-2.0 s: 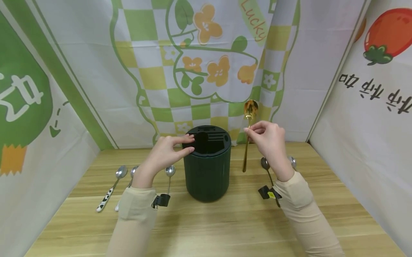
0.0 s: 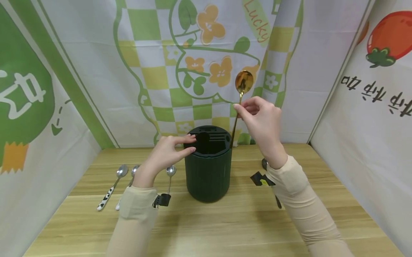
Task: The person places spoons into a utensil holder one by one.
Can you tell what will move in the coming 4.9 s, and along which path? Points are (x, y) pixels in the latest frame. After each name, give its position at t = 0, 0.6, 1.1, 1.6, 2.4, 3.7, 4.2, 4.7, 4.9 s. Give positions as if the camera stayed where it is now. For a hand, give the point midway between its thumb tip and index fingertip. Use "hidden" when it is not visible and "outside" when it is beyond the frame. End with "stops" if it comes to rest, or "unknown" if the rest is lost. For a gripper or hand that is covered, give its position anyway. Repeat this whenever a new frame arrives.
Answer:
gold spoon: (239, 109) (235, 107) (234, 111) (232, 116) (229, 122) (225, 125) (225, 127) hidden hidden
right hand: (231, 107) (228, 107) (226, 111) (225, 115) (221, 122) (218, 131) (217, 133) (224, 133) (231, 133)

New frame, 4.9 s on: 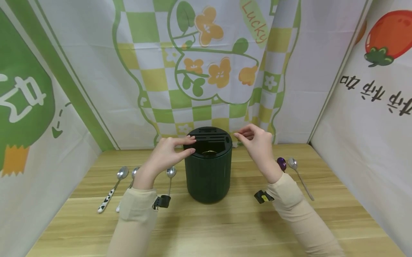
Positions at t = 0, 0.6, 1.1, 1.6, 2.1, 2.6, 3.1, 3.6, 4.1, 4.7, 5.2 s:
right hand: (230, 134) (246, 144) (252, 152) (257, 160) (260, 164) (261, 169) (261, 172) stops

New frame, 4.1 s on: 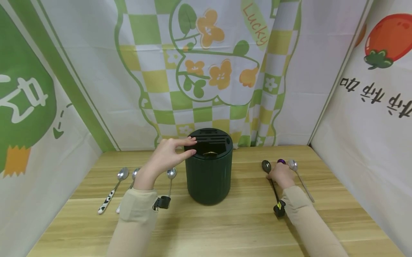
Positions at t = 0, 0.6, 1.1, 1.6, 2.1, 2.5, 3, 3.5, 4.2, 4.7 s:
black spoon: (273, 184) (272, 184) (272, 184) (271, 184) (270, 183) (269, 181) (268, 178) (266, 174) (263, 167) (261, 162)
right hand: (264, 175) (262, 175) (263, 175) (262, 174) (262, 175) (259, 172) (257, 167) (255, 162) (253, 156) (251, 152)

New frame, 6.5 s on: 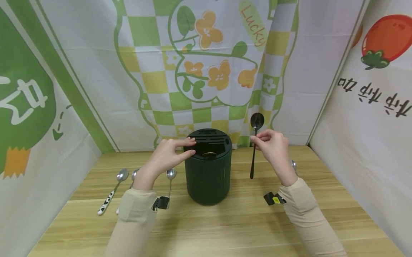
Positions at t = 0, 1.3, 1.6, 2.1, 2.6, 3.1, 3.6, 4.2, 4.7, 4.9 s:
black spoon: (254, 146) (250, 134) (248, 130) (245, 125) (241, 119) (240, 113) (235, 111) (230, 114) (228, 120) (228, 122)
right hand: (247, 138) (244, 127) (242, 123) (239, 119) (235, 113) (233, 109) (229, 108) (223, 111) (221, 117) (221, 119)

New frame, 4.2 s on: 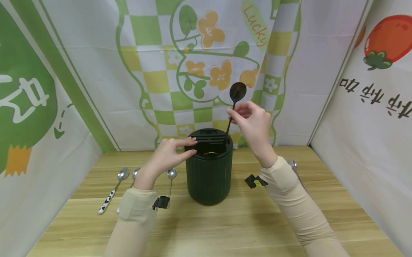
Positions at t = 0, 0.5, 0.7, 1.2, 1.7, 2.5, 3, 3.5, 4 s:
black spoon: (232, 114) (230, 120) (230, 122) (229, 125) (229, 128) (227, 131) (226, 131) (219, 138) hidden
right hand: (225, 111) (223, 117) (223, 119) (221, 123) (221, 127) (219, 132) (218, 135) (224, 137) (239, 137)

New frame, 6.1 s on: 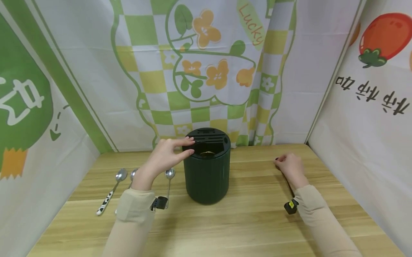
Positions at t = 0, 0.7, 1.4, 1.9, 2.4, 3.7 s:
right hand: (268, 160) (273, 167) (275, 172) stops

